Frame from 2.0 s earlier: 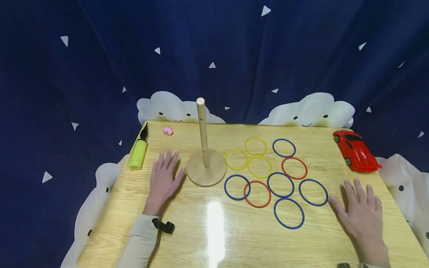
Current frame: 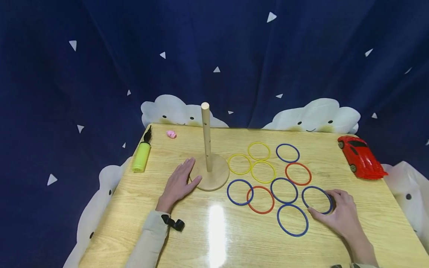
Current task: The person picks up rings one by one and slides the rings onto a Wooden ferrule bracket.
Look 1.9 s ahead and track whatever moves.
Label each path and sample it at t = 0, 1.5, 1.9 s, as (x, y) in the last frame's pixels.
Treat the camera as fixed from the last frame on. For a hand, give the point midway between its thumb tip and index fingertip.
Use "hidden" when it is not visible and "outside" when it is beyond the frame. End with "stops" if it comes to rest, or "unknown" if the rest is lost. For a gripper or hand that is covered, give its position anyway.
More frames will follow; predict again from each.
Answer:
blue plastic ring: (317, 200) (270, 138) (253, 115)
right hand: (318, 203) (274, 139) (257, 118)

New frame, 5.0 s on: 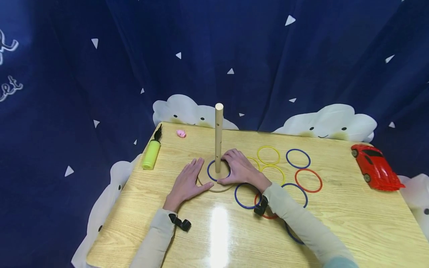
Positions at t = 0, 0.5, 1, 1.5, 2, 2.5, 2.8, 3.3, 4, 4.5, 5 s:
red plastic ring: (308, 180) (308, 180) (308, 180) (308, 180) (308, 180) (308, 180) (309, 181) (310, 180) (319, 179) stops
right hand: (221, 170) (222, 170) (234, 166) (261, 170) (292, 175) (313, 179) (312, 181) (314, 180) (321, 181) (322, 183) (322, 185)

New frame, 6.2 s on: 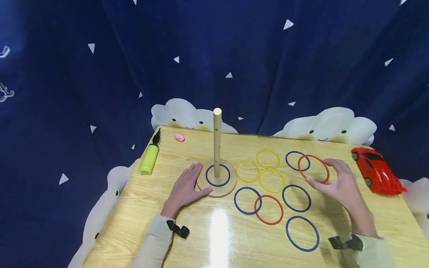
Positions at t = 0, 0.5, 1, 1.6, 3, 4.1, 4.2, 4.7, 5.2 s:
red plastic ring: (314, 170) (300, 148) (283, 124) (247, 112) (220, 150) (221, 168) stops
right hand: (316, 170) (305, 149) (288, 128) (251, 116) (223, 151) (223, 168) (223, 169) (229, 166) (255, 156)

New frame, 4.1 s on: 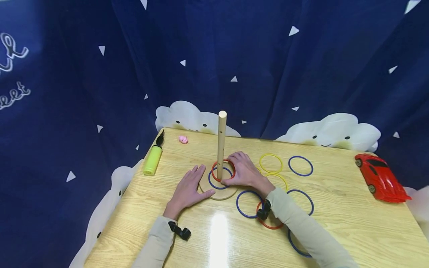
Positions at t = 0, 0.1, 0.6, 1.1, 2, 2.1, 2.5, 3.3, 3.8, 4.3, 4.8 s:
right hand: (226, 171) (226, 171) (232, 169) (258, 159) (301, 159) (304, 162) (303, 165) (303, 169) stops

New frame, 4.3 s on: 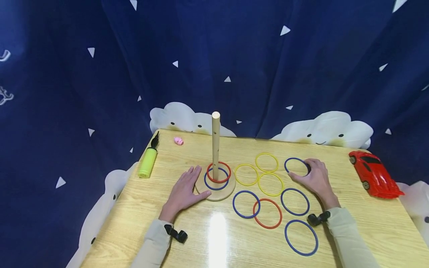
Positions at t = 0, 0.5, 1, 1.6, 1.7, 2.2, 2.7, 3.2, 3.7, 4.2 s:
blue plastic ring: (297, 167) (297, 168) (296, 164) (283, 147) (280, 143) (249, 121) (225, 124) (220, 139) (216, 163) (215, 176)
right hand: (299, 168) (299, 168) (299, 163) (286, 146) (282, 145) (252, 124) (228, 125) (223, 141) (217, 163) (217, 176)

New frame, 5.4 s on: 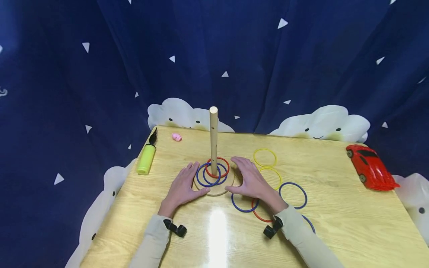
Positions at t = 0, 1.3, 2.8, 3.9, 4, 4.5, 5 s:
blue plastic ring: (299, 231) (299, 231) (298, 227) (264, 173) (262, 165) (248, 129) (225, 113)
right hand: (230, 173) (295, 213) (298, 227) (267, 171) (265, 165) (251, 128) (229, 114)

